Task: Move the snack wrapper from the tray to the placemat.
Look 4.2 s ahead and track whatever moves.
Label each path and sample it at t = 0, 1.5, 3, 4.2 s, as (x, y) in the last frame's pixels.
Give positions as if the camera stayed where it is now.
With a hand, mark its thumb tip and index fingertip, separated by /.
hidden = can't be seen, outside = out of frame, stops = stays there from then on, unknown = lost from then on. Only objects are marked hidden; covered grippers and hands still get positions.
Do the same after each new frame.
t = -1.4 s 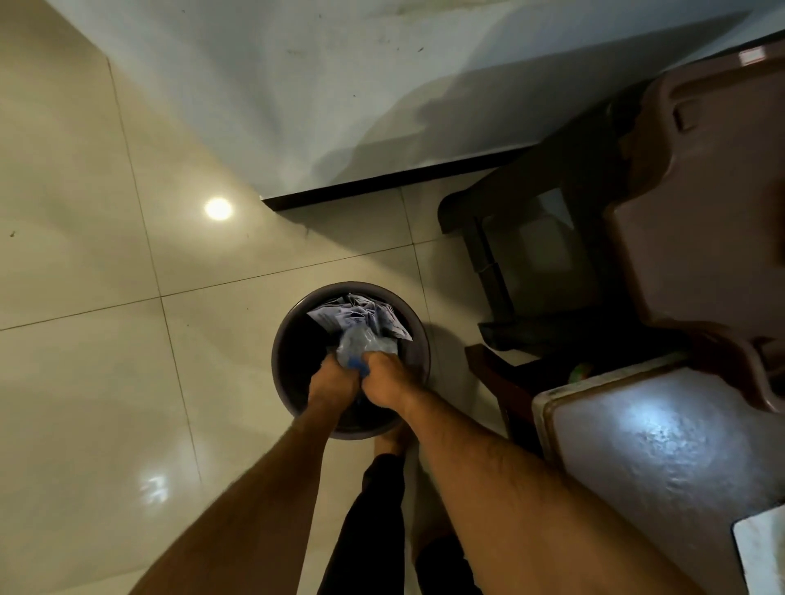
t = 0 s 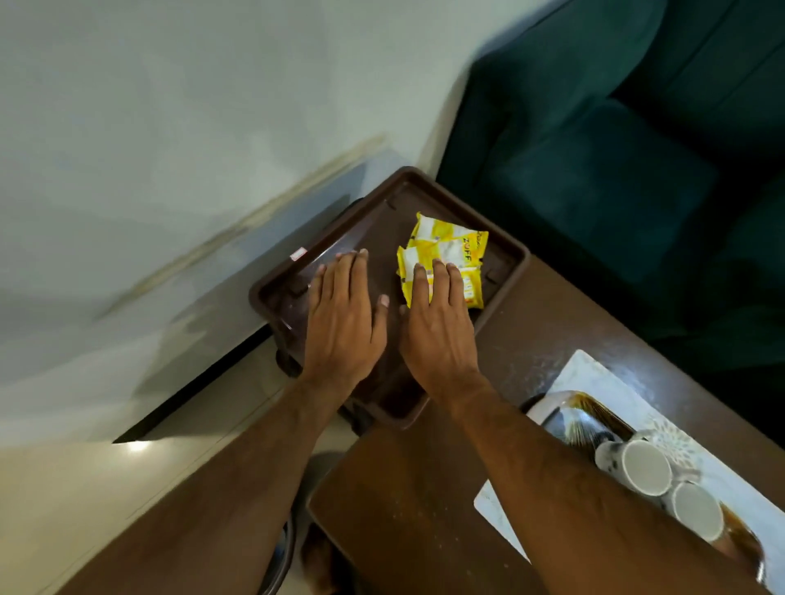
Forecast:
yellow Zoff soya chunks packet: (439, 275) (391, 299) (389, 273) (524, 317)
yellow Zoff soya chunks packet: (449, 240) (449, 240) (470, 243) (618, 336)
left hand: (379, 296)/(358, 255) (390, 271)/(386, 266) (375, 259)/(363, 242) (527, 299)/(526, 288)
right hand: (409, 305)/(427, 270) (418, 260)/(419, 254) (506, 233)/(485, 234) (636, 323)/(630, 314)

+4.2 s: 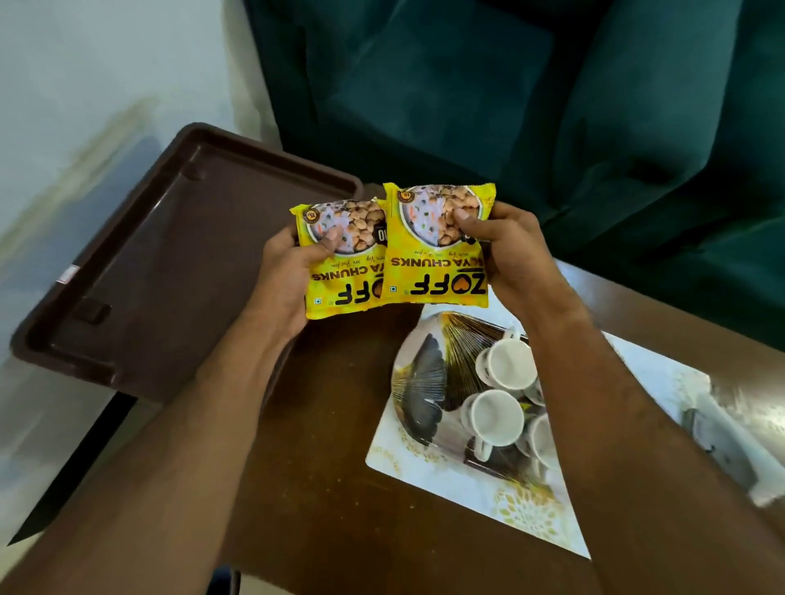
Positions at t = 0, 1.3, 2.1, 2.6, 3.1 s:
yellow Zoff soya chunks packet: (345, 258) (419, 348) (437, 367) (432, 368) (429, 368)
yellow Zoff soya chunks packet: (438, 244) (653, 413) (609, 423) stops
left hand: (340, 237)/(340, 225) (423, 328)/(425, 315) (439, 328)/(432, 323) (431, 341)/(405, 301) (467, 373)/(453, 323)
right hand: (455, 224)/(449, 216) (665, 390)/(661, 379) (623, 399)/(629, 405) (624, 417)/(661, 392) (594, 414)/(620, 382)

